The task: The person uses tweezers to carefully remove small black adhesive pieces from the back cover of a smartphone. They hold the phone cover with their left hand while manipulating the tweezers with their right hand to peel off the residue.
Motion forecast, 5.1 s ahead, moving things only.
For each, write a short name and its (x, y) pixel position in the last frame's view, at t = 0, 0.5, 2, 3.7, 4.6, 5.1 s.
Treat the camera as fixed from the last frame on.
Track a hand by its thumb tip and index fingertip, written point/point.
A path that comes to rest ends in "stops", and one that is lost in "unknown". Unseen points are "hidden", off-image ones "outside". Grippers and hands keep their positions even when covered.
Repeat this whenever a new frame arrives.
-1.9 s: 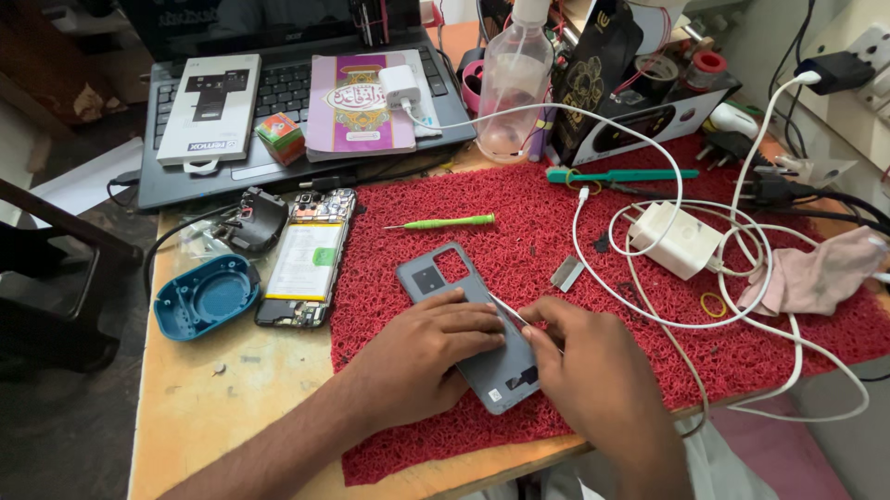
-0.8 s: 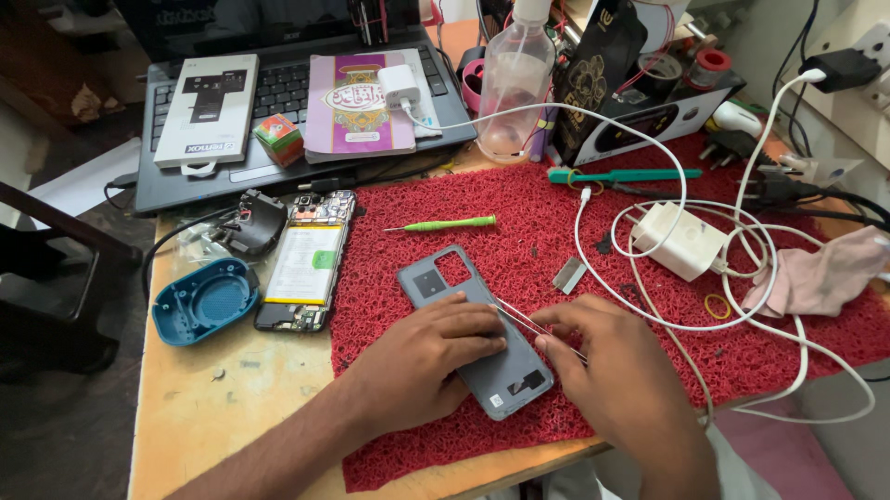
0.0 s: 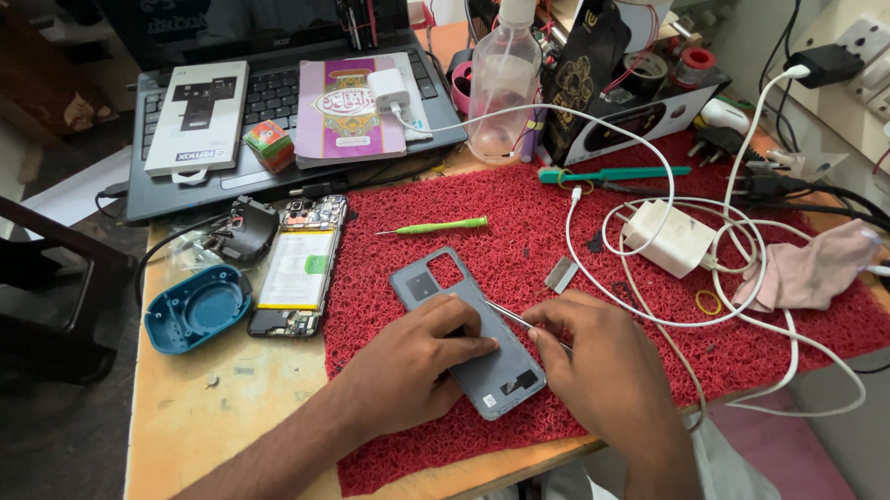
gray phone back cover: (466, 333) (466, 332) (463, 336) (488, 452) (443, 370) (434, 356)
metal tweezers: (534, 329) (539, 327) (506, 294) (561, 431) (526, 318) (557, 291)
left hand: (449, 385)/(491, 349) (449, 384)/(490, 349) (452, 386)/(493, 348) (548, 474)/(536, 478) (451, 301)/(449, 304) (416, 246)/(415, 238)
right hand: (529, 332)/(528, 311) (533, 329)/(533, 310) (503, 326)/(507, 317) (563, 449)/(559, 439) (522, 284)/(512, 266) (537, 278)/(543, 251)

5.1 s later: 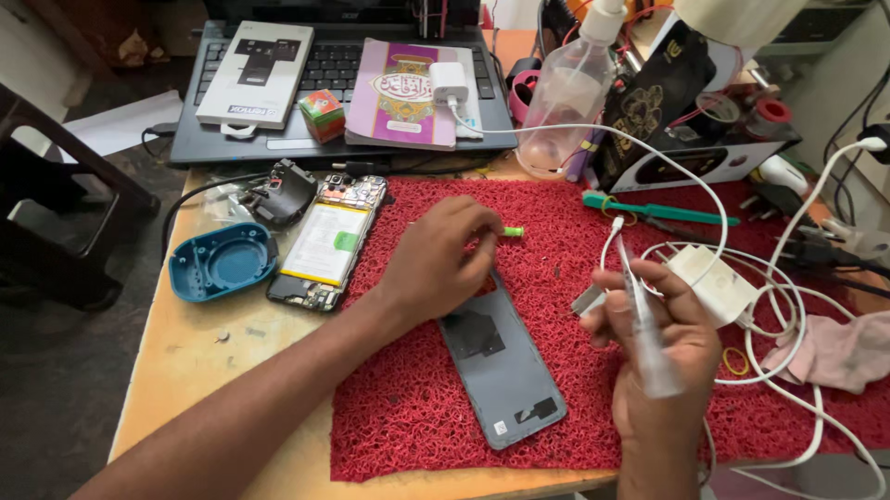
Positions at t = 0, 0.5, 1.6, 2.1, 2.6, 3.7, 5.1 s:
gray phone back cover: (495, 356) (491, 346) (494, 344) (489, 354) (485, 355) (497, 335) (512, 354)
metal tweezers: (641, 312) (677, 300) (621, 302) (580, 364) (557, 389) (745, 332) (598, 310)
left hand: (493, 240)/(493, 231) (451, 198)/(464, 193) (482, 229)/(494, 228) (478, 272)/(492, 262) (478, 275)/(493, 263) (512, 380)/(557, 290) (509, 320)/(516, 293)
right hand: (623, 295)/(630, 269) (645, 284)/(635, 288) (596, 304)/(597, 298) (567, 381)/(556, 361) (548, 405)/(530, 386) (714, 327)/(720, 311) (571, 302)/(573, 282)

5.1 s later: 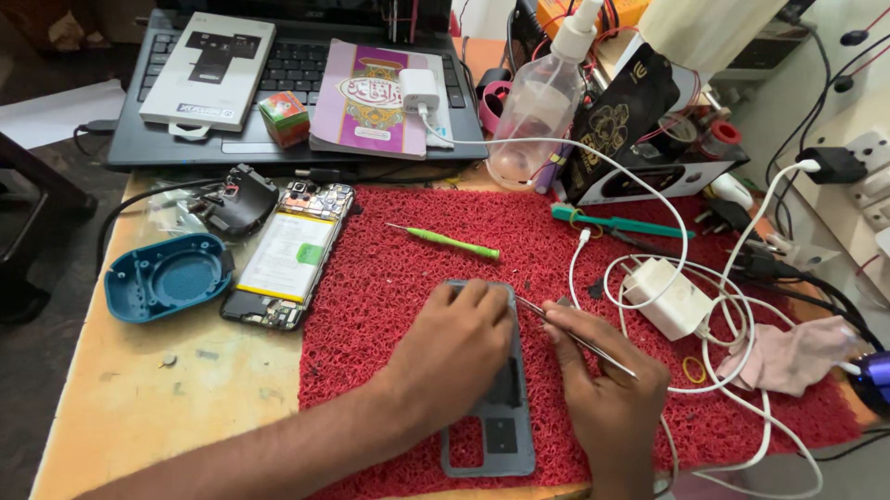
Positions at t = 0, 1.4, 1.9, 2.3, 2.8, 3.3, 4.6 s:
left hand: (486, 346)/(493, 317) (502, 360)/(510, 317) (501, 363)/(512, 320) (502, 364)/(512, 323) stops
right hand: (550, 328)/(552, 308) (548, 331)/(551, 305) (549, 329)/(552, 308) (544, 328)/(546, 308) (546, 325)/(547, 305) (547, 331)/(551, 311) (566, 363)/(563, 332)

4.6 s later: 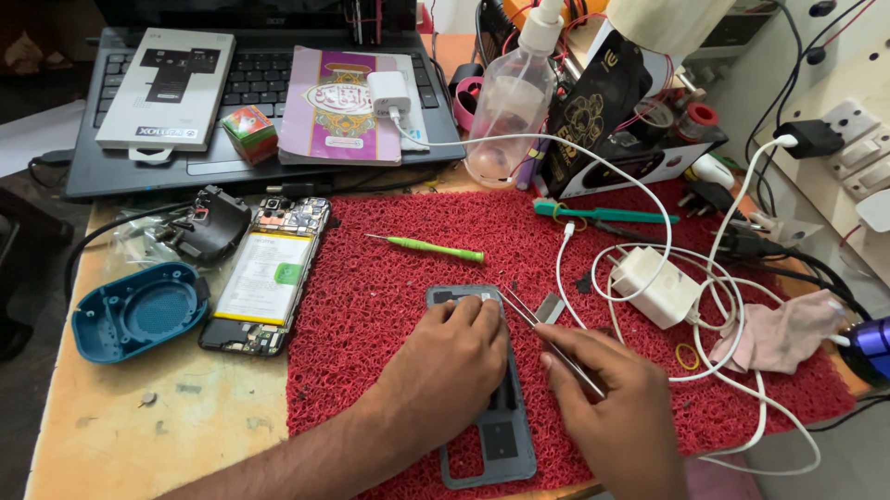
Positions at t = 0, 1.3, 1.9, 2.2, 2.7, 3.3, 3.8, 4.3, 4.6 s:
metal tweezers: (551, 343) (545, 333) (548, 321) (533, 317) (559, 326) (551, 328) (546, 325) (541, 313) (552, 292)
left hand: (484, 364)/(488, 328) (487, 369)/(491, 331) (480, 370)/(491, 330) (485, 373)/(497, 331) (486, 369)/(495, 329) (488, 371)/(497, 329) (485, 374)/(496, 332) (485, 377)/(494, 342) (490, 322)/(491, 303)
right hand: (545, 359)/(541, 327) (534, 336)/(542, 315) (544, 329)/(545, 315) (532, 329)/(528, 315) (566, 341)/(559, 322) (553, 341)/(553, 325) (546, 336)/(543, 319) (546, 330)/(542, 314) (564, 316)/(560, 302)

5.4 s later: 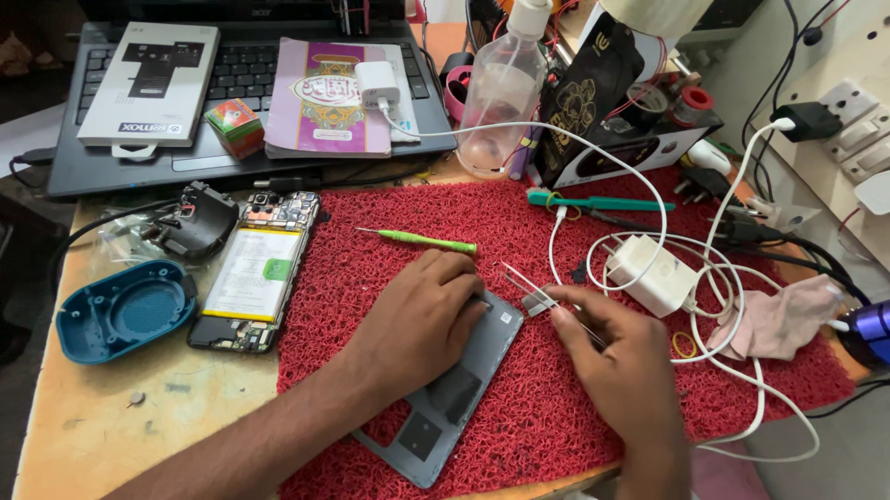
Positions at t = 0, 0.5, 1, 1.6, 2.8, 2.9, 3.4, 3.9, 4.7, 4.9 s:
gray phone back cover: (442, 382) (444, 384) (458, 403) (488, 407) (503, 409) (502, 411) (496, 413) (490, 413) (484, 408) (484, 407)
metal tweezers: (552, 304) (574, 349) (571, 358) (551, 354) (525, 342) (525, 339) (524, 328) (527, 325) (544, 334) (545, 334)
black adhesive sheet: (455, 393) (457, 398) (473, 417) (499, 418) (504, 411) stops
left hand: (482, 310)/(479, 285) (505, 348)/(475, 288) (506, 360)/(472, 293) (512, 356)/(467, 297) (512, 352)/(463, 298) (512, 350)/(462, 294) (500, 332)/(466, 299) (485, 309)/(468, 303) (480, 302)/(466, 298) (481, 300)/(467, 298)
right hand: (560, 318)/(554, 296) (573, 357)/(584, 342) (567, 364)/(577, 347) (546, 367)/(551, 334) (522, 356)/(529, 322) (520, 354)/(528, 322) (530, 347)/(531, 330) (533, 346)/(532, 331) (552, 351)/(550, 335) (551, 352)/(547, 324)

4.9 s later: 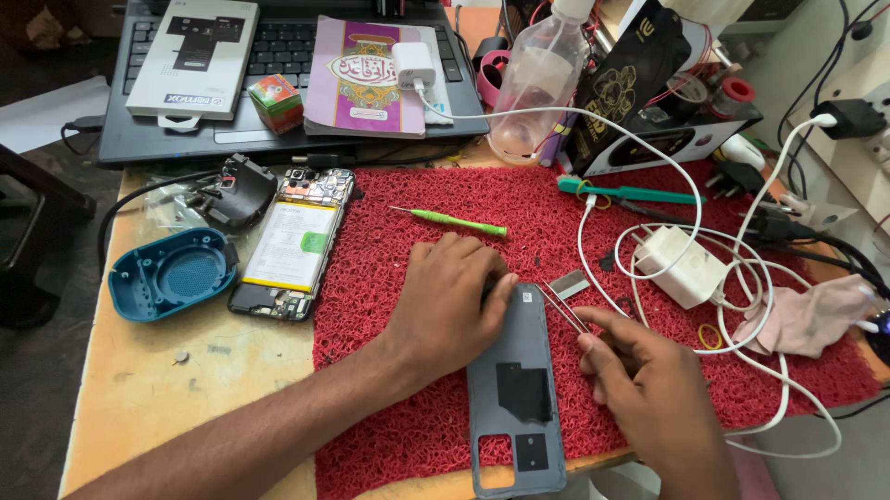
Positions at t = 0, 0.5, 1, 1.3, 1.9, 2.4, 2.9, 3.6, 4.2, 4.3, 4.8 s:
gray phone back cover: (512, 389) (513, 368) (524, 353) (510, 355) (516, 303) (496, 273) (502, 280) (500, 290) (518, 308) (519, 309) (532, 310)
metal tweezers: (573, 321) (580, 309) (628, 370) (582, 332) (610, 304) (603, 291) (575, 311) (566, 318) (622, 293) (624, 293) (646, 286)
black adhesive sheet: (523, 392) (527, 378) (540, 374) (525, 366) (531, 307) (516, 275) (522, 294) (534, 285) (570, 294) (572, 294) (590, 291)
left hand: (513, 284)/(498, 282) (515, 265)/(506, 259) (485, 232)/(502, 222) (503, 247)/(511, 263) (471, 216)/(491, 199) (502, 254)/(506, 241) (519, 275)/(518, 259) (499, 248)/(515, 255) (507, 261)/(523, 270) (508, 262)/(521, 273) (513, 266)/(518, 286)
right hand: (579, 339)/(575, 311) (561, 327)/(557, 317) (585, 356)/(591, 337) (559, 345)/(553, 335) (579, 324)/(574, 315) (578, 312)/(567, 304) (539, 323)/(553, 284) (535, 307)/(552, 286) (589, 301)/(577, 304) (593, 301)/(581, 305) (612, 297)/(597, 302)

